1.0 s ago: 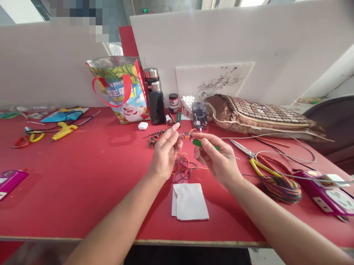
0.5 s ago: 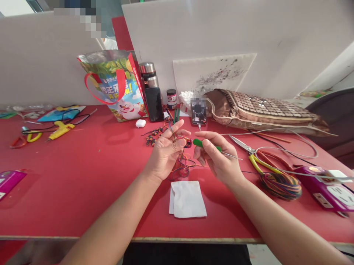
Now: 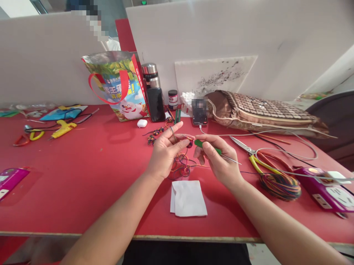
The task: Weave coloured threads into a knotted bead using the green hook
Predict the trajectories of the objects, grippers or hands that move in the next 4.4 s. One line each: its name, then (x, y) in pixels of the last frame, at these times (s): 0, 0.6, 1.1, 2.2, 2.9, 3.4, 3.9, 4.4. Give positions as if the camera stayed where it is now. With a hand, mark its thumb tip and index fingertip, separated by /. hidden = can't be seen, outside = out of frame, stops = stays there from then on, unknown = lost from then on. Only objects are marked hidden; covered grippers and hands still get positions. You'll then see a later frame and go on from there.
green-handled crochet hook: (209, 147) (213, 158) (235, 156) (218, 157) (213, 153) (213, 153) (208, 160) (211, 154)
multicoloured knotted bead with trailing thread: (190, 143) (193, 149) (205, 153) (196, 149) (196, 148) (195, 150) (194, 149) (190, 145)
left hand: (193, 139)/(184, 121) (199, 145)/(190, 117) (179, 127)/(185, 126) (203, 149)/(189, 120) (200, 146)/(179, 116) (202, 147)/(180, 111) (202, 146)/(173, 115) (193, 142)/(170, 115)
right hand: (204, 143)/(196, 140) (195, 151)/(190, 144) (213, 148)/(204, 145) (198, 150)/(192, 142) (207, 148)/(200, 142) (206, 145)/(198, 144) (198, 157)/(193, 144) (203, 152)/(197, 143)

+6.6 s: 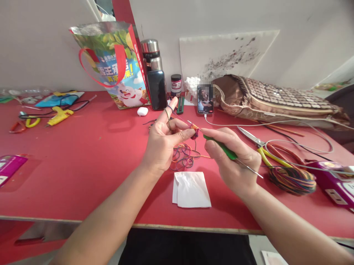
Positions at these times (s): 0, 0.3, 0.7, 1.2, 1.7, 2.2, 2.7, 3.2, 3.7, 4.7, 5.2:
green-handled crochet hook: (223, 147) (224, 145) (223, 144) (223, 151) (229, 149) (222, 153) (227, 148) (226, 148) (223, 153) stops
multicoloured knotted bead with trailing thread: (194, 132) (200, 134) (198, 137) (198, 136) (197, 137) (200, 141) (191, 133) (189, 131) (189, 130) (191, 133) (196, 137)
left hand: (201, 129)/(179, 95) (204, 131)/(174, 99) (206, 134)/(180, 92) (205, 133)/(174, 106) (207, 132)/(177, 92) (209, 137)/(185, 103) (196, 131)/(176, 102) (195, 128)/(173, 95) (194, 126)/(176, 91) (197, 127)/(179, 95) (203, 135)/(177, 97)
right hand: (206, 143)/(200, 132) (208, 141)/(204, 129) (208, 140)/(200, 132) (206, 146)/(198, 134) (211, 143)/(200, 136) (203, 150)/(196, 135) (210, 144)/(197, 134) (209, 145)/(198, 134) stops

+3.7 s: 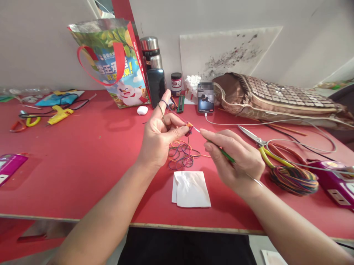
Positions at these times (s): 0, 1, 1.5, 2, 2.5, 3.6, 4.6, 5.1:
green-handled crochet hook: (223, 152) (225, 155) (223, 154) (218, 152) (221, 148) (222, 141) (225, 146) (226, 148)
multicoloured knotted bead with trailing thread: (189, 129) (191, 132) (195, 136) (198, 141) (189, 132) (189, 130) (188, 127) (191, 129)
left hand: (194, 125)/(175, 89) (197, 126)/(178, 94) (203, 134)/(176, 95) (207, 136)/(183, 103) (195, 128)/(174, 100) (193, 125)/(170, 94) (192, 122)/(171, 98) (193, 125)/(173, 104)
right hand: (205, 145)/(194, 135) (207, 145)/(196, 136) (206, 145)/(195, 137) (204, 148)/(198, 134) (211, 141)/(200, 135) (215, 130)/(204, 130) (210, 142)/(202, 132) (211, 145)/(204, 132)

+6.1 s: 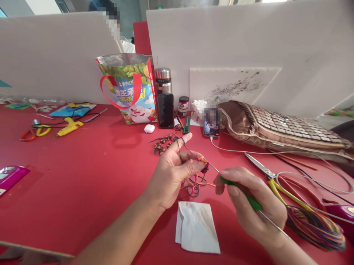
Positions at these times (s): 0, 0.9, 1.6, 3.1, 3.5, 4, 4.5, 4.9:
green-handled crochet hook: (242, 192) (246, 196) (248, 197) (251, 198) stops
left hand: (211, 160)/(191, 134) (207, 161)/(196, 138) (211, 161)/(196, 140) (214, 162)/(193, 136) (212, 163)/(193, 137) (213, 165)/(193, 136) (214, 168)/(194, 136) (213, 166)/(194, 133)
right hand: (226, 186)/(220, 177) (229, 188)/(220, 182) (230, 188)/(223, 181) (231, 188)/(226, 182) stops

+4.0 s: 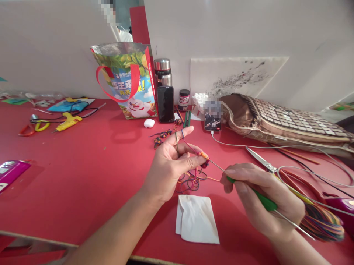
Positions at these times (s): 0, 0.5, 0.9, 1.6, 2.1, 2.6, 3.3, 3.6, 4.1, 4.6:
left hand: (214, 158)/(194, 129) (215, 161)/(194, 129) (214, 160)/(195, 126) (215, 158)/(196, 129) (214, 154)/(196, 132) (217, 157)/(199, 134) (217, 157)/(199, 135) (220, 158)/(198, 133) (215, 154)/(202, 136) (217, 156)/(202, 138)
right hand: (231, 182)/(225, 176) (232, 182)/(226, 175) (233, 183)/(227, 176) (231, 181)/(226, 175) (235, 180)/(229, 178) (236, 181)/(229, 177) (235, 180)/(231, 173) (236, 179)/(231, 169) (239, 181)/(234, 174) (243, 181)/(233, 176)

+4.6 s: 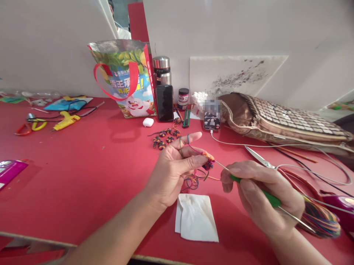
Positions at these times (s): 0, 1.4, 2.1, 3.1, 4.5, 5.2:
multicoloured knotted bead with trailing thread: (209, 160) (212, 161) (211, 164) (211, 163) (213, 163) (219, 164)
left hand: (216, 155)/(201, 136) (218, 154)/(199, 129) (214, 155)/(202, 137) (214, 153)/(201, 133) (214, 153)/(209, 152) (227, 165)/(212, 146)
right hand: (242, 180)/(232, 175) (239, 178)/(232, 172) (237, 180)/(230, 174) (237, 182)/(231, 172) (239, 180)/(231, 176) (237, 176)/(233, 167)

